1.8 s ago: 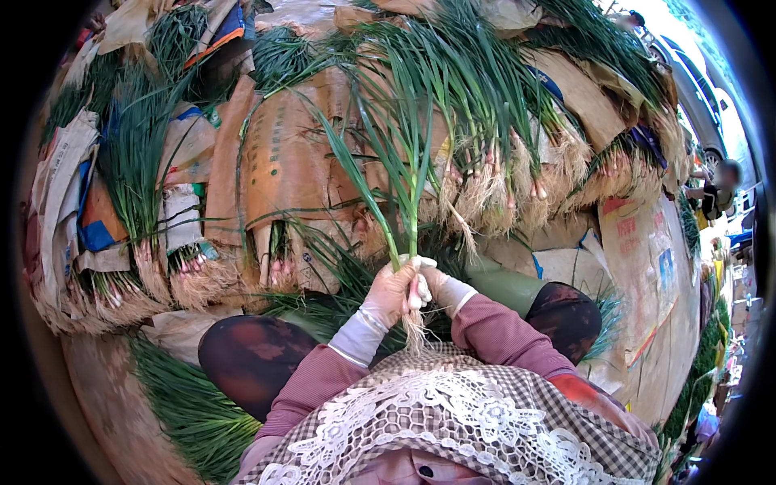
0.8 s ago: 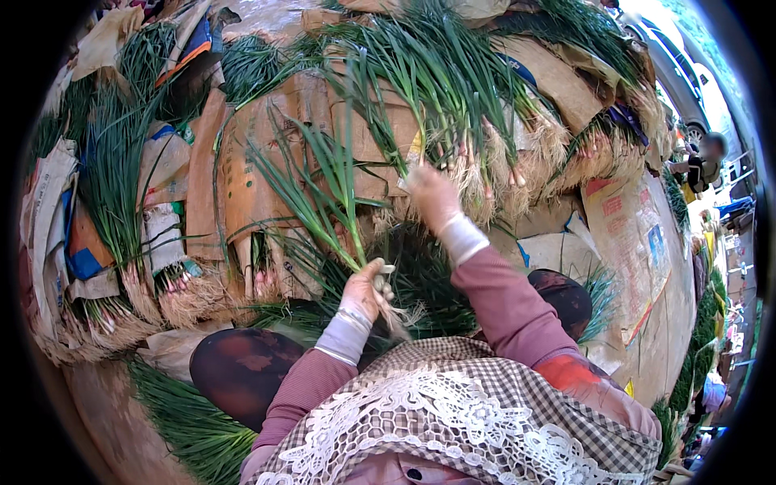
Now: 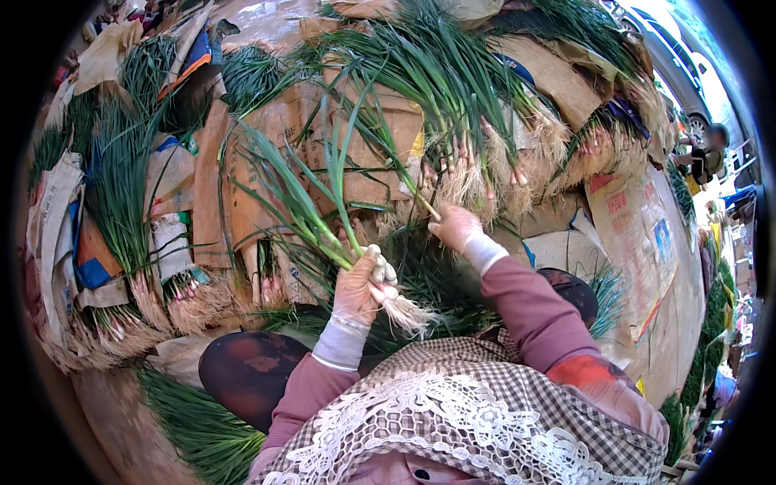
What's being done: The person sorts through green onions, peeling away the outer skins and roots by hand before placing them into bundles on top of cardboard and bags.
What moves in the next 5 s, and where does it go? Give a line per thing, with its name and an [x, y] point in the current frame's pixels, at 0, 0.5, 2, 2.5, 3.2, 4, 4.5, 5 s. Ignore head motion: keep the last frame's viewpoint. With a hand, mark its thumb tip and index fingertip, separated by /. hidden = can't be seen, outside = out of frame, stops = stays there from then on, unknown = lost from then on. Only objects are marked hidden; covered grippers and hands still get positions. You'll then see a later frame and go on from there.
bunch of green onions: [330, 230] [316, 244] [353, 212] [375, 208] [317, 210] [341, 215] [337, 212] [344, 205]
single green onion: [390, 158] [345, 193] hidden hidden hidden hidden hidden hidden
left hand: [367, 249]/[371, 258] [356, 257]/[370, 267] [400, 244]/[412, 241] [412, 247]/[416, 261] [359, 241]/[375, 231] [377, 246]/[394, 242] [375, 246]/[390, 245] [393, 246]/[408, 244]
right hand: [429, 219]/[436, 218] [404, 250]/[398, 270] [449, 223]/[442, 234] [425, 252]/[416, 260] [470, 119]/[468, 118] [470, 176]/[470, 175] [459, 164]/[472, 162] [450, 210]/[450, 212]

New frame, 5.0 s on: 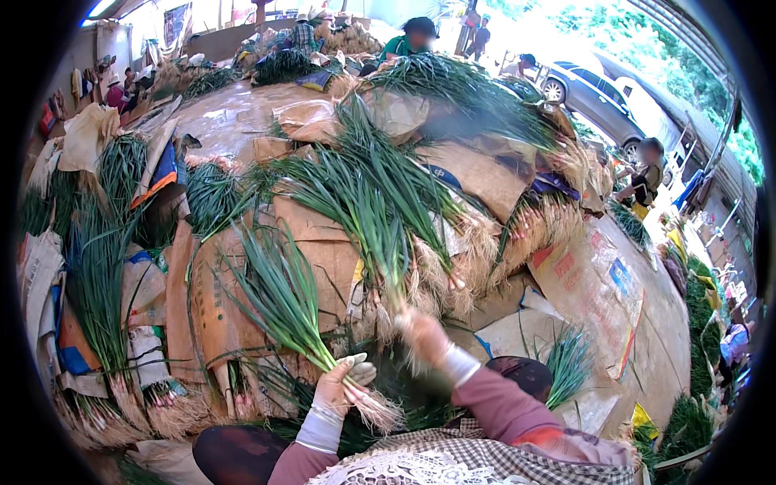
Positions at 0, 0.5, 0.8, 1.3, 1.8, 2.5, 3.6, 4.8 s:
bunch of green onions: [301, 327] [331, 331] [330, 329] [319, 324] [313, 328] [273, 326] [321, 348] [274, 338]
left hand: [348, 360]/[362, 357] [378, 370]/[380, 375] [373, 365]/[375, 367] [361, 365]/[374, 356] [361, 358]/[369, 354] [317, 355]/[337, 340] [361, 372]/[366, 372] [320, 357]/[330, 338]
right hand: [396, 322]/[397, 323] [359, 358]/[364, 354] [371, 335]/[373, 347] [380, 371]/[390, 376] [367, 384]/[369, 379] [414, 296]/[407, 302] [370, 341]/[371, 339] [380, 304]/[392, 287]

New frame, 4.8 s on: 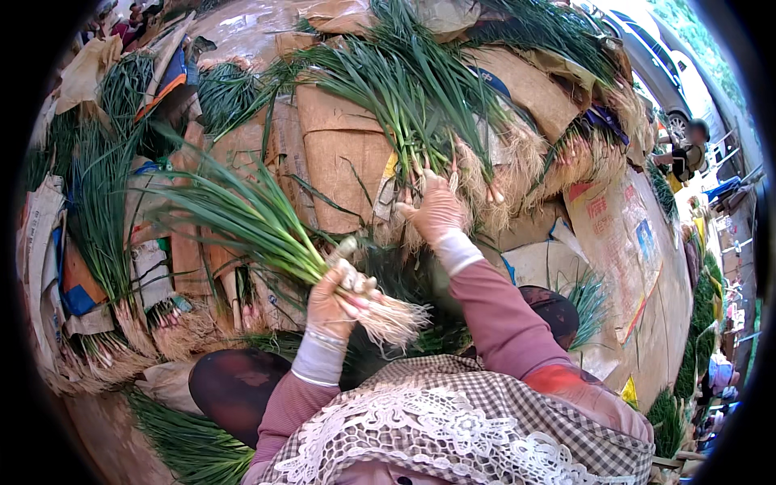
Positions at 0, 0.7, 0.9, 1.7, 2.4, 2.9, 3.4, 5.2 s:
bunch of green onions: [285, 242] [296, 249] [312, 250] [327, 261] [338, 266] [336, 266] [295, 256] [333, 251]
left hand: [338, 265]/[350, 243] [341, 274]/[360, 254] [351, 274]/[371, 265] [363, 281]/[372, 294] [378, 285]/[385, 290] [376, 281]/[388, 287] [334, 278]/[346, 264] [374, 280]/[377, 281]
right hand: [407, 207]/[422, 189] [454, 176]/[459, 179] [439, 217]/[439, 221] [406, 205]/[405, 206] [400, 239]/[396, 239] [393, 235]/[389, 241] [400, 300]/[404, 297] [369, 282]/[371, 284]

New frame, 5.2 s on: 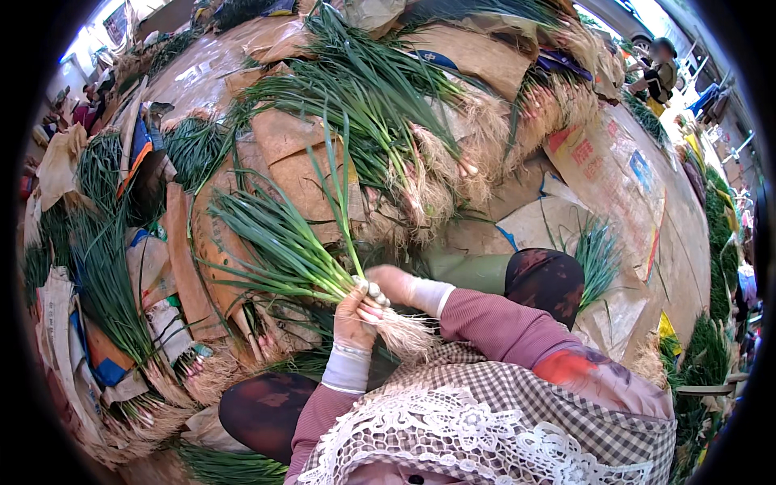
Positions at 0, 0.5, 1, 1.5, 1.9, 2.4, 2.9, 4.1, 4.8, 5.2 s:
bunch of green onions: [315, 269] [300, 271] [288, 268] [309, 275] [291, 285] [295, 275] [312, 275] [294, 276] [281, 275] [293, 271]
left hand: [360, 286]/[364, 286] [348, 296]/[363, 282] [330, 284]/[342, 280] [349, 285]/[366, 276] [321, 294]/[333, 287] [332, 290]/[348, 287] [350, 287]/[365, 292] [326, 298]/[337, 281] [324, 296]/[330, 286] [337, 287]/[343, 277]
right hand: [362, 289]/[365, 289] [388, 187]/[395, 180] [391, 181]/[391, 184] [404, 194]/[399, 201] [406, 230]/[413, 230] [409, 197]/[412, 204] [383, 253]/[376, 267] [356, 256]/[360, 262] [407, 130]/[411, 131] [427, 155]/[422, 162]

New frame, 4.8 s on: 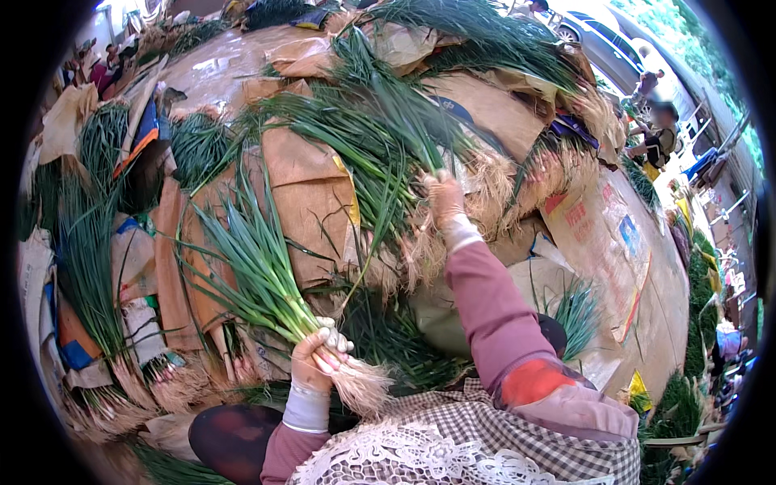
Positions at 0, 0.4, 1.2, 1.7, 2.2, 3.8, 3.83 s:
bunch of green onions: [279, 301] [291, 298] [299, 301] [304, 315] [271, 316] [311, 306] [310, 307]
left hand: [319, 331]/[327, 321] [333, 323]/[341, 314] [350, 328]/[357, 322] [333, 339]/[340, 329] [289, 334]/[297, 324] [319, 318]/[333, 307] [320, 317]/[336, 307]
right hand: [426, 177]/[428, 178] [443, 208]/[436, 213] [373, 287]/[381, 283] [331, 281]/[334, 292] [375, 301]/[372, 311] [551, 350]/[555, 352] [547, 355]/[551, 358]

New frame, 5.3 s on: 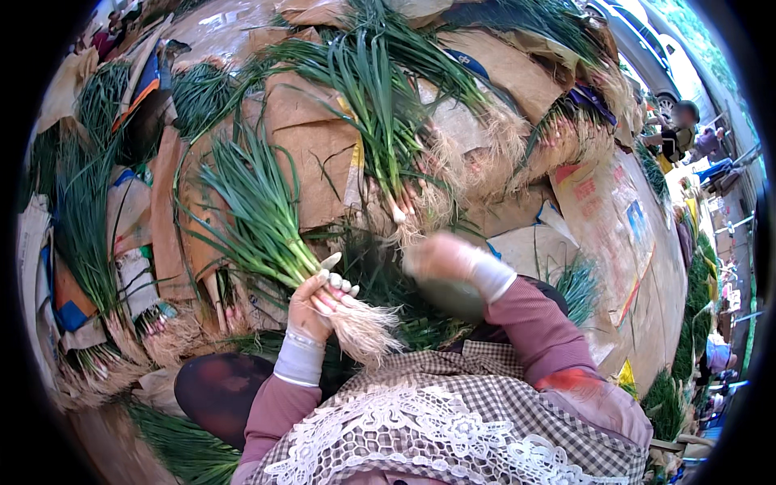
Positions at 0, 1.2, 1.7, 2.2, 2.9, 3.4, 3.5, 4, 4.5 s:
bunch of green onions: [281, 245] [295, 253] [294, 250] [297, 247] [316, 247] [321, 253] [314, 250] [323, 248] [270, 243]
left hand: [321, 276]/[336, 259] [343, 277]/[360, 272] [327, 279]/[342, 271] [323, 281]/[344, 261] [353, 272]/[370, 262] [354, 284]/[368, 273] [350, 284]/[362, 274] [364, 280]/[374, 274] [309, 282]/[322, 259]
right hand: [415, 272]/[411, 263] [413, 274]/[416, 268] [434, 119]/[436, 112] [423, 163]/[424, 162] [401, 254]/[408, 249] [375, 198]/[363, 207] [391, 184]/[383, 190] [359, 229]/[366, 222] [409, 268]/[406, 266]

